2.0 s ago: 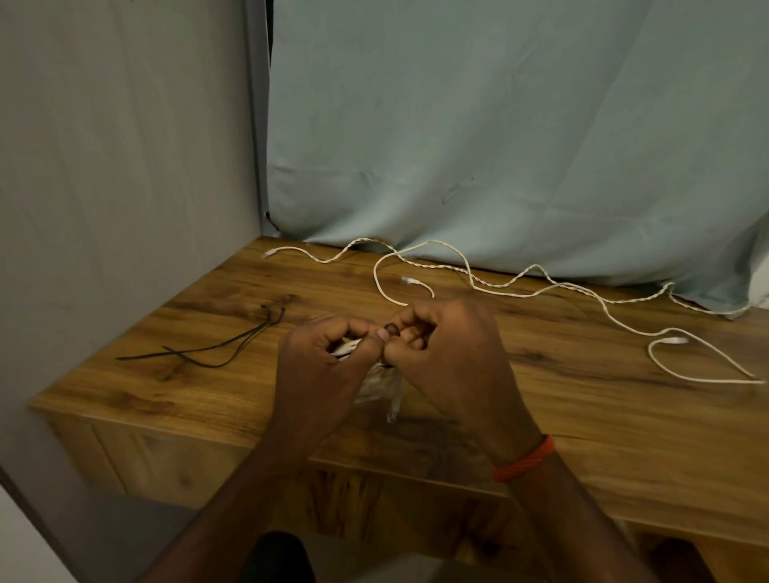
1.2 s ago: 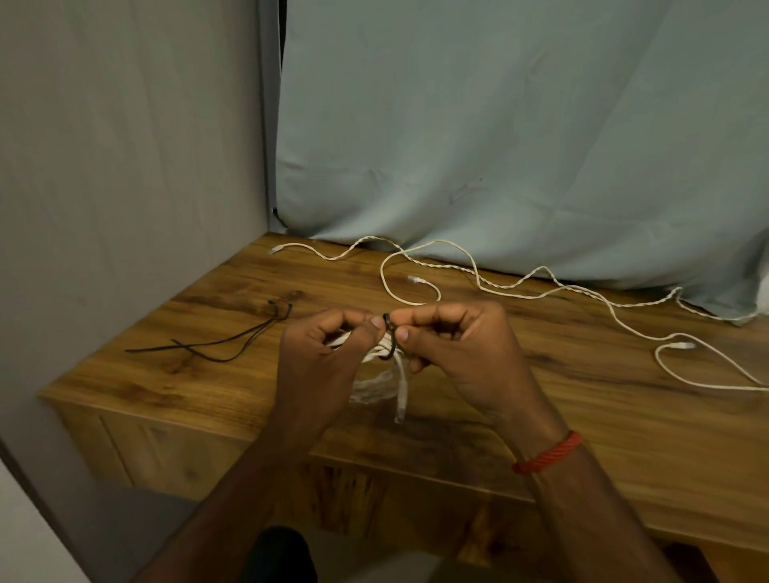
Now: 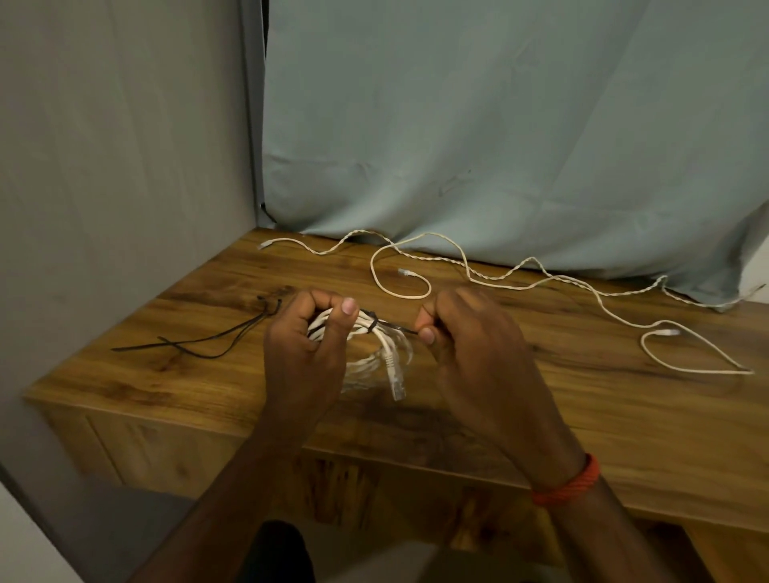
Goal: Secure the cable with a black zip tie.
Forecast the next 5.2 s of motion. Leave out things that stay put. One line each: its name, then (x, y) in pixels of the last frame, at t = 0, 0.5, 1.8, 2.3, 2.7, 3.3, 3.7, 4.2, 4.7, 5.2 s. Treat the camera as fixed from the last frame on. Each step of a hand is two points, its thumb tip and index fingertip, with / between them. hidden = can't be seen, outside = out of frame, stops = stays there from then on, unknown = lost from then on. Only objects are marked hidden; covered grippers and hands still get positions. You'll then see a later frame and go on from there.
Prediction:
coiled white cable: (359, 347) (371, 350) (374, 369) (380, 360) (372, 358) (376, 369) (374, 376) (381, 383) (389, 380) (390, 379)
black zip tie: (380, 323) (389, 325) (390, 337) (396, 332) (388, 331) (404, 345) (403, 352) (404, 346) (412, 346) (416, 343)
left hand: (349, 296)/(350, 314) (359, 299)/(360, 315) (375, 315)/(375, 332) (378, 309)/(371, 323) (369, 305)/(361, 323) (393, 333)/(379, 330) (391, 339)/(381, 336) (393, 344)/(381, 336) (404, 356)/(406, 335) (409, 354)/(404, 344)
right hand: (418, 323)/(421, 331) (429, 333)/(429, 339) (414, 314)/(394, 315) (412, 309)/(400, 308) (402, 329)/(400, 313) (427, 317)/(441, 308) (422, 323)/(434, 312) (418, 327)/(425, 319) (420, 319)/(431, 319) (432, 311)/(462, 309)

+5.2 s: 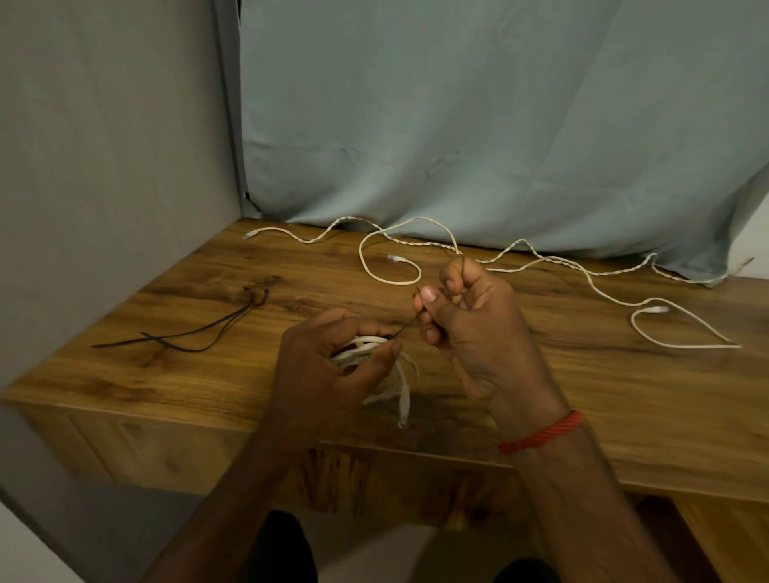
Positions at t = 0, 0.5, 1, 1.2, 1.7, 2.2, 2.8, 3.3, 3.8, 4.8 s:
coiled white cable: (377, 365) (385, 368) (394, 377) (391, 387) (387, 390) (391, 394) (384, 397) (379, 382) (378, 389) (383, 401)
black zip tie: (402, 328) (408, 331) (413, 330) (406, 336) (375, 368) (376, 364) (376, 359) (371, 333) (369, 339) (380, 349)
left hand: (395, 340)/(391, 330) (397, 346)/(396, 338) (403, 344)/(399, 345) (405, 353)/(396, 326) (393, 334)/(398, 334) (399, 342)/(408, 332) (386, 327)/(392, 356) (379, 311)/(375, 344) (373, 318)/(362, 357) (379, 329)/(382, 365)
right hand: (418, 295)/(447, 291) (428, 292)/(460, 292) (425, 295)/(455, 285) (412, 309)/(433, 295) (384, 358)/(372, 358) (380, 357)/(367, 352) (390, 346)/(397, 340) (389, 349)/(378, 337) (398, 354)/(392, 340) (429, 349)/(419, 375)

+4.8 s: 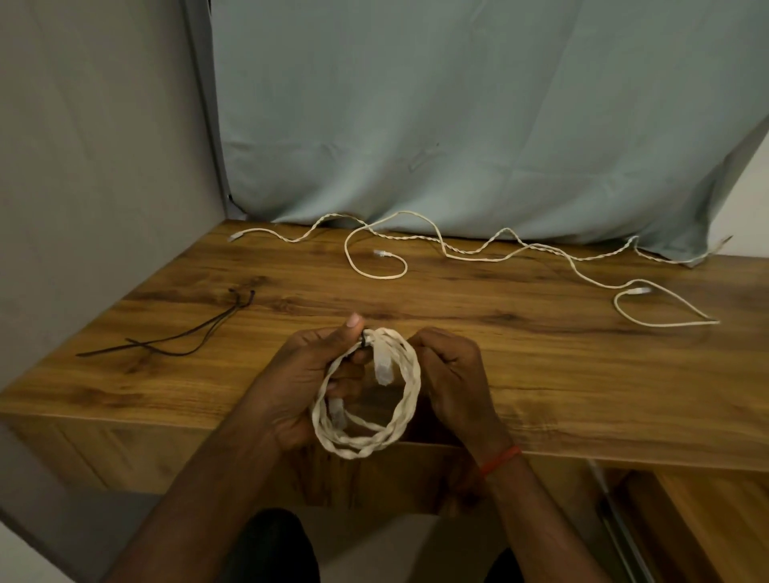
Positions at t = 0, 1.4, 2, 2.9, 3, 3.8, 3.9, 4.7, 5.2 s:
coiled white cable: (367, 392) (371, 385) (367, 368) (373, 350) (374, 348) (371, 354) (370, 355) (379, 357) (382, 345)
black zip tie: (363, 341) (363, 337) (351, 330) (369, 345) (368, 342) (371, 337) (369, 342) (387, 330) (395, 337)
left hand: (359, 321)/(364, 357) (359, 312)/(374, 348) (348, 305)/(362, 326) (361, 323)/(369, 325) (357, 319)/(367, 321) (362, 319)/(367, 316) (366, 321)/(368, 314) (392, 333)/(386, 312) (393, 344)/(395, 306)
right hand: (411, 339)/(403, 366) (383, 380)/(373, 385) (408, 339)/(395, 346) (380, 363)/(380, 385) (375, 345)/(358, 359) (372, 337)/(359, 347) (368, 343)/(359, 364) (405, 346)/(399, 360) (408, 356)/(402, 369)

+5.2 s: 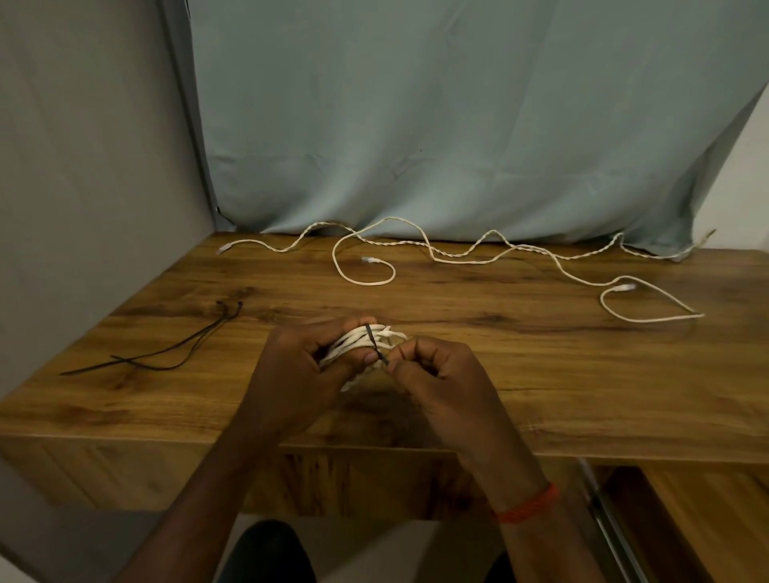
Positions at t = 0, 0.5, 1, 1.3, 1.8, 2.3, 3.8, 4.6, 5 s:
coiled white cable: (363, 352) (363, 358) (354, 366) (351, 370) (351, 365) (352, 371) (350, 387) (353, 376) (352, 354)
black zip tie: (375, 344) (379, 353) (368, 359) (367, 360) (373, 356) (372, 356) (367, 355) (369, 345) (370, 334)
left hand: (374, 350)/(375, 313) (373, 360)/(384, 323) (370, 368)/(374, 353) (367, 371)/(374, 356) (375, 370)/(377, 351) (372, 358)/(377, 341) (365, 358)/(367, 352) (370, 351)/(370, 330) (376, 343)/(372, 316)
right hand: (389, 362)/(383, 376) (398, 363)/(392, 383) (391, 368)/(380, 359) (394, 368)/(381, 351) (387, 363)/(383, 348) (397, 365)/(387, 352) (390, 372)/(383, 367) (379, 371)/(374, 367) (387, 344)/(380, 339)

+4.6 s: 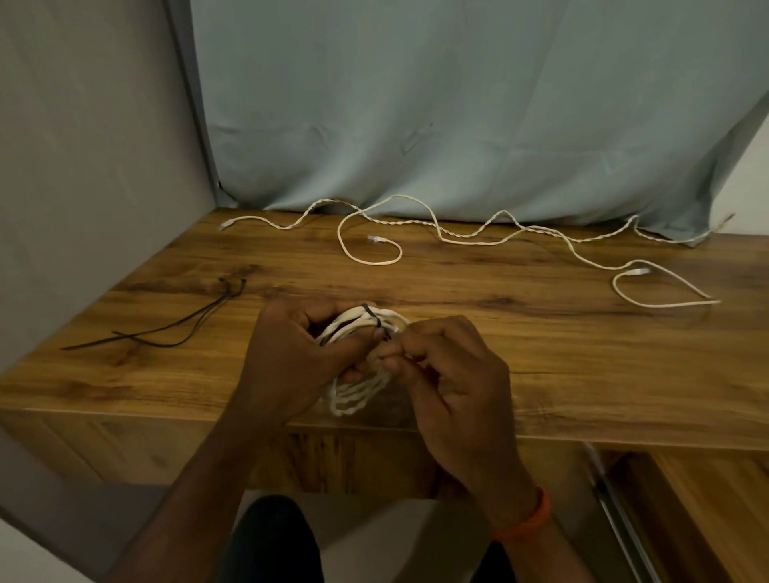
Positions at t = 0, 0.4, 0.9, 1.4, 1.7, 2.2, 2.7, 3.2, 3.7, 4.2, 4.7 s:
coiled white cable: (362, 356) (362, 334) (369, 337) (371, 342) (381, 350) (379, 343) (381, 346) (387, 348) (387, 345) (388, 346) (380, 343)
black zip tie: (380, 325) (380, 312) (391, 318) (393, 322) (401, 329) (401, 328) (405, 332) (411, 332) (411, 329) (413, 333) (413, 337)
left hand: (380, 331)/(381, 309) (386, 322)/(382, 294) (396, 333)/(392, 299) (402, 330)/(403, 309) (405, 348)/(404, 312) (401, 337)/(401, 327) (407, 339)/(406, 320) (411, 342)/(411, 321) (408, 352)/(395, 318) (402, 359)/(399, 319) (400, 362)/(399, 320)
right hand: (389, 351)/(385, 347) (399, 323)/(392, 318) (396, 330)/(395, 313) (401, 330)/(391, 316) (410, 328)/(404, 327) (413, 329)/(406, 316) (414, 329)/(422, 317) (413, 341)/(446, 322) (415, 321)/(443, 318) (413, 338)/(456, 336) (413, 332)/(421, 325)

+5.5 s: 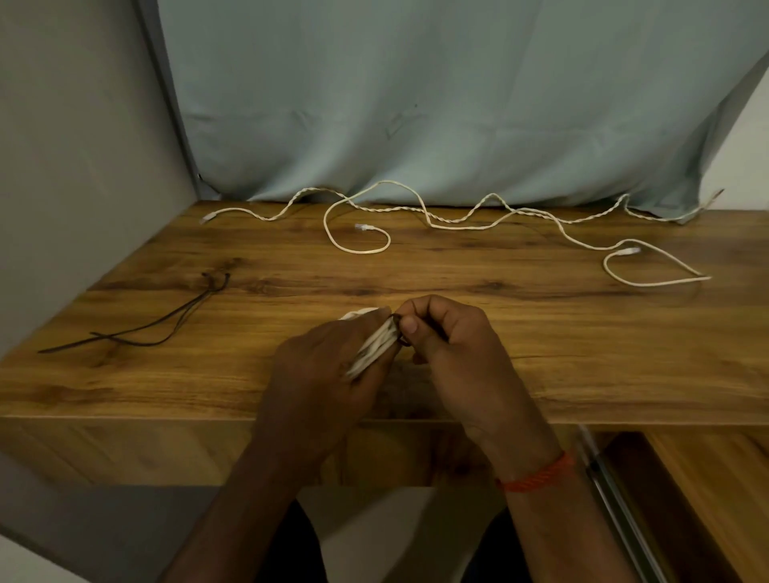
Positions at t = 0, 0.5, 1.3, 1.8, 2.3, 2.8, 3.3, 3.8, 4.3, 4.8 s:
coiled white cable: (371, 340) (365, 340) (351, 332) (354, 336) (365, 343) (360, 345) (350, 338) (342, 328) (342, 331) (349, 341)
black zip tie: (398, 327) (393, 329) (392, 326) (394, 330) (389, 323) (387, 322) (373, 316) (363, 305) (366, 306) (370, 314)
left hand: (391, 347)/(382, 310) (386, 352)/(377, 328) (381, 350)/(379, 321) (386, 357)/(379, 322) (386, 344)/(372, 309) (381, 345)/(370, 311) (371, 332)/(359, 299) (362, 324)/(352, 298) (366, 324)/(354, 295) (369, 336)/(355, 306)
right hand: (401, 319)/(387, 324) (397, 319)/(386, 298) (397, 331)/(401, 311) (400, 330)/(414, 331) (400, 333)/(428, 331) (402, 325)/(413, 326) (392, 330)/(394, 310) (376, 336)/(381, 309) (381, 323)/(386, 300) (380, 322)/(380, 306)

